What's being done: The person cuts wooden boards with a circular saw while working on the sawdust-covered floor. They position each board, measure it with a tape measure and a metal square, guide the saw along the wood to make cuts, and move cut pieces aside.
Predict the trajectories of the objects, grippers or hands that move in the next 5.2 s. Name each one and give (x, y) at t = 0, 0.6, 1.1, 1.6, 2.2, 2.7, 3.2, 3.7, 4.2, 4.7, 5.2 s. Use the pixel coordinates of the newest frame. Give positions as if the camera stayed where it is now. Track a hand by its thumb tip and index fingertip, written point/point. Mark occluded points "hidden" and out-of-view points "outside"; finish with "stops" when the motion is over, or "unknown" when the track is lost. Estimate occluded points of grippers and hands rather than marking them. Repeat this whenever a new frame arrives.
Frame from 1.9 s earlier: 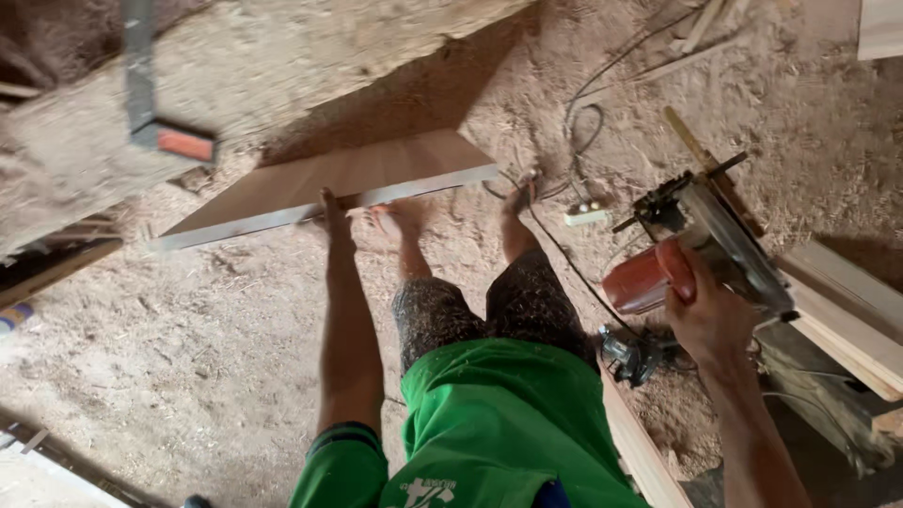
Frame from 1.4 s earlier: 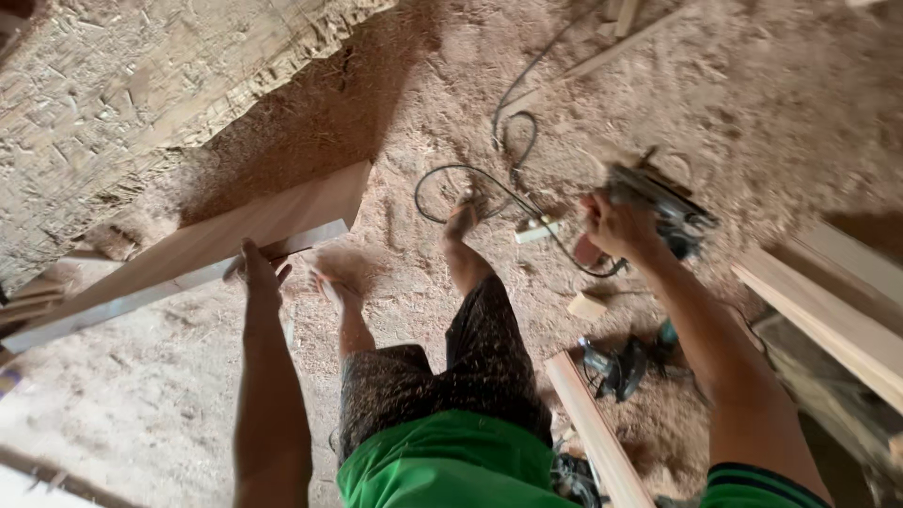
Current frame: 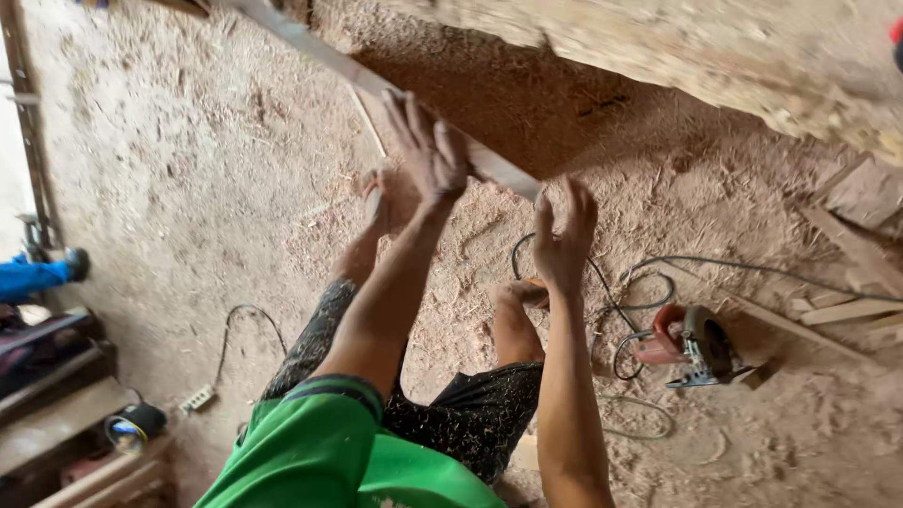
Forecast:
wide wooden board: (388, 96) (331, 80) (321, 88) (281, 105) (270, 94) (266, 96) (138, 101) (199, 128) (122, 125) stops
metal try square with orange handle: outside outside outside outside outside outside outside outside (142, 136) (196, 168) (190, 172)
left hand: (437, 121)/(404, 81) (393, 112)/(379, 114) (395, 119)/(407, 133) (244, 76)/(282, 88) (224, 92)/(256, 98) (214, 40)/(249, 51) (94, 36)/(153, 42) (175, 101)/(198, 102) (169, 149)/(202, 152) (232, 163)/(240, 175) (226, 166)/(228, 163)
right hand: (541, 192)/(564, 163) (474, 174)/(495, 148) (452, 182)/(470, 151) (431, 206)/(454, 187) (410, 201)/(432, 180) (404, 204)/(426, 181) (385, 188)/(400, 176) outside (192, 251)/(178, 223) (196, 94)/(211, 89) (189, 100)/(196, 91)

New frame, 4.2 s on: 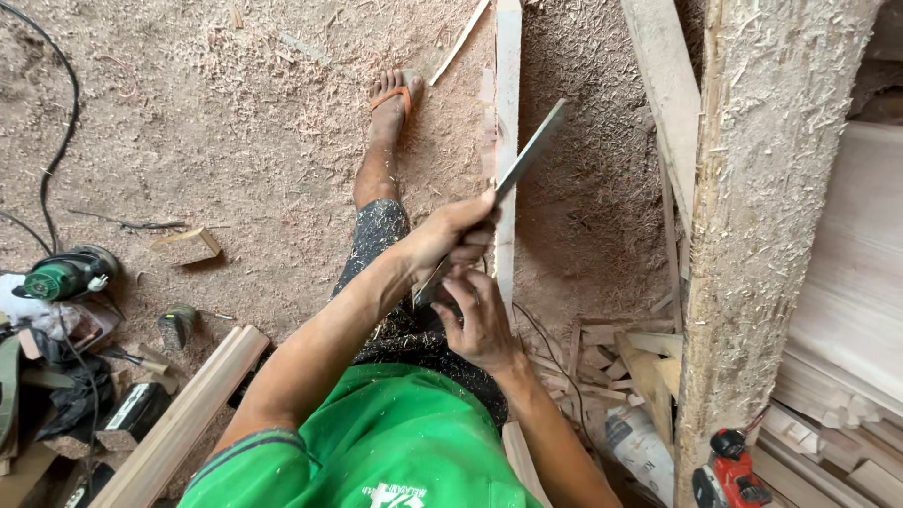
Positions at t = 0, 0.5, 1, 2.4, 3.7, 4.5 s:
wide wooden board: (505, 155) (505, 155) (505, 155) (505, 155) (504, 181) outside
metal try square with orange handle: (501, 190) (423, 134) (408, 125) (408, 115) (803, 210) (803, 210)
left hand: (485, 189)/(503, 218) (452, 155)/(425, 142) (441, 148)/(423, 114) (451, 141)/(433, 91) (522, 237)/(508, 245) outside
right hand: (434, 304)/(449, 279) (519, 110)/(522, 100) (510, 108)/(515, 93) (508, 96)/(513, 79) (578, 328)/(613, 324) (578, 158)/(612, 140)

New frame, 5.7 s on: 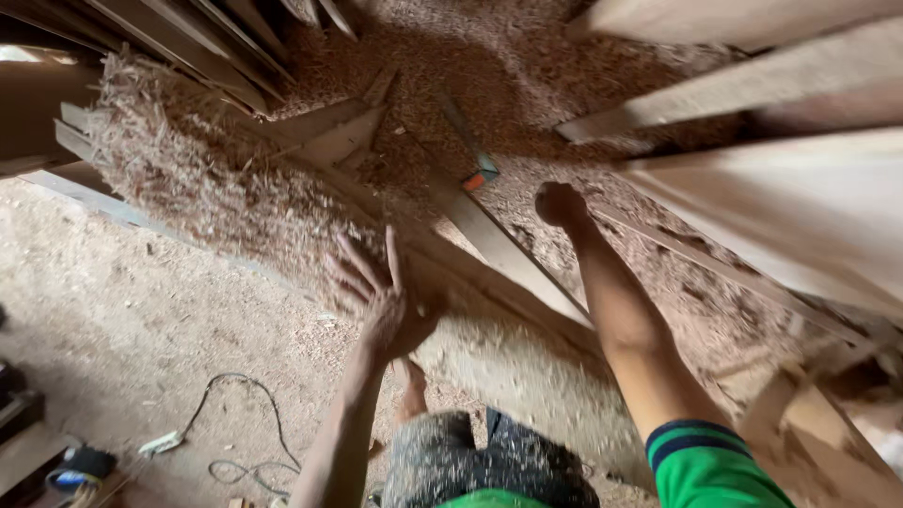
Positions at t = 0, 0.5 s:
left hand: (439, 279)/(383, 223) (451, 346)/(372, 269)
right hand: (530, 184)/(535, 189) (467, 157)/(474, 156)

